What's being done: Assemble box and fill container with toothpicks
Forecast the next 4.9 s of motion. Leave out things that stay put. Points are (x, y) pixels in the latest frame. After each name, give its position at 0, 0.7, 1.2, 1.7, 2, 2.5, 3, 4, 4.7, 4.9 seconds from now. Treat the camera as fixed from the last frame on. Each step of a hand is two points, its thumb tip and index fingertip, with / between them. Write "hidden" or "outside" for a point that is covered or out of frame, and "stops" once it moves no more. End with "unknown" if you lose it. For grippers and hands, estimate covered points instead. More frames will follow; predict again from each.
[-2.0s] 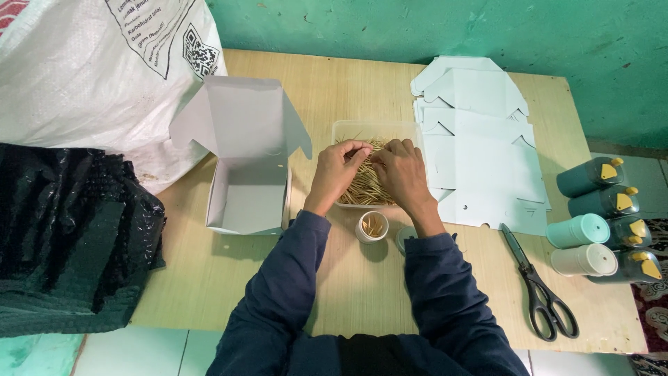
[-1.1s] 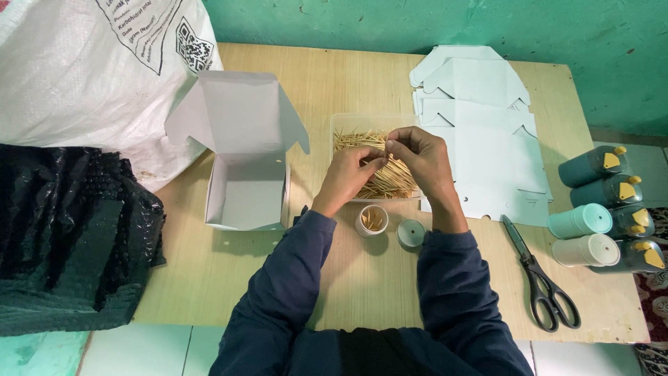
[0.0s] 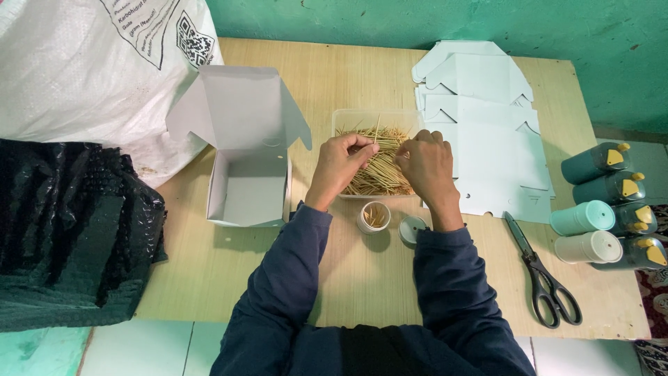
small bunch of wooden toothpicks: (376, 136) (382, 142) (390, 142) (376, 130) (377, 130) (385, 134) (390, 136) (382, 132) (390, 133) (391, 134)
left hand: (374, 149)/(374, 145) (381, 153)/(382, 150) (390, 156)/(388, 153) (374, 142)/(376, 142) (375, 145)/(377, 145) (382, 148)/(383, 145) (388, 151)/(387, 149) (379, 146)/(381, 145) (386, 147)/(387, 147) (388, 148)/(387, 146)
right hand: (399, 157)/(402, 156) (400, 133)/(401, 132) (404, 127)/(401, 126) (392, 155)/(392, 154) (389, 153)/(391, 152) (403, 132)/(405, 126) (400, 132)/(405, 124) (395, 145)/(396, 142) (412, 121)/(413, 119) (411, 121)/(412, 120)

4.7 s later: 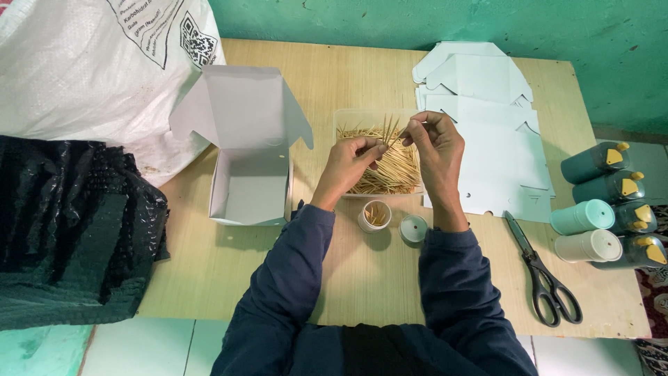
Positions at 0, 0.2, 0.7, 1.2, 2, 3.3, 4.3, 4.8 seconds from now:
small bunch of wooden toothpicks: (389, 134) (391, 134) (393, 135) (393, 133) (393, 171) (376, 210) (376, 213) hidden
left hand: (386, 148)/(386, 147) (387, 149)/(386, 147) (389, 150)/(389, 148) (388, 150)/(388, 150) (386, 182)/(388, 180) (374, 208)/(376, 206) (367, 210)/(368, 204) (373, 153)/(376, 150)
right hand: (411, 121)/(412, 119) (410, 121)/(411, 120) (408, 122)/(410, 119) (417, 118)/(414, 107) (393, 161)/(395, 149) (378, 205)/(381, 203) (378, 207)/(379, 202) (384, 170)/(386, 165)

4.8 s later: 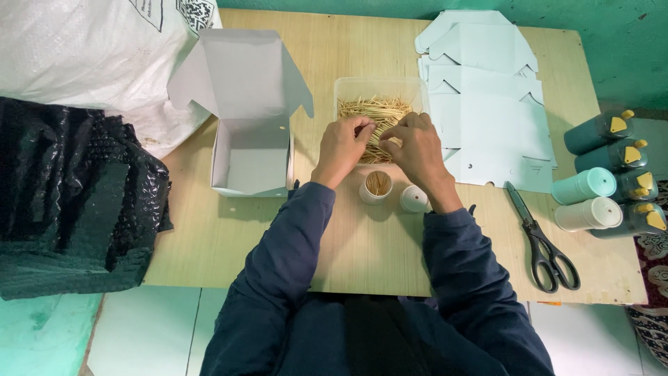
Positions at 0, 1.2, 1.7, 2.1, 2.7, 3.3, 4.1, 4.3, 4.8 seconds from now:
small bunch of wooden toothpicks: hidden (387, 128) (372, 118) (374, 120) (375, 120) (381, 122) (377, 118) stops
left hand: (372, 126)/(376, 124) (392, 139)/(389, 131) (375, 130)/(375, 125) (373, 137)/(374, 126) (376, 135)/(376, 128) (382, 137)/(380, 132) (376, 135)/(378, 131) stops
right hand: (383, 144)/(386, 140) (387, 125)/(389, 122) (387, 140)/(387, 136) (387, 143)/(390, 147) (389, 122)/(390, 120) (385, 120)/(387, 116) (388, 134)/(390, 135) (387, 135)/(390, 136) (390, 117)/(390, 115)

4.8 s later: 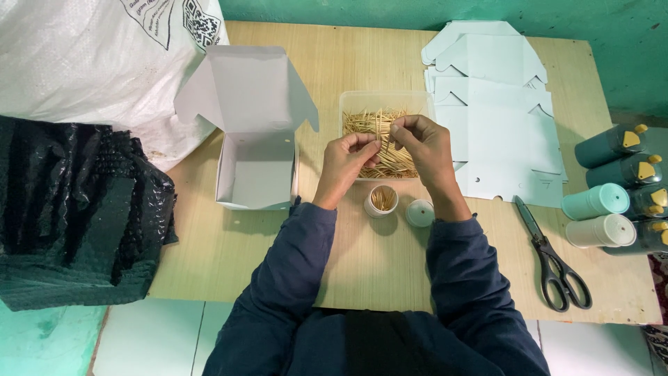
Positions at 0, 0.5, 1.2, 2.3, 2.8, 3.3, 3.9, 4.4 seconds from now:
right hand: (393, 128)/(393, 126) (393, 123)/(394, 121) (384, 147)/(387, 144) (391, 130)/(392, 117) (384, 160)/(385, 159) (390, 143)/(391, 142) (393, 131)/(394, 127) (392, 131)/(394, 127)

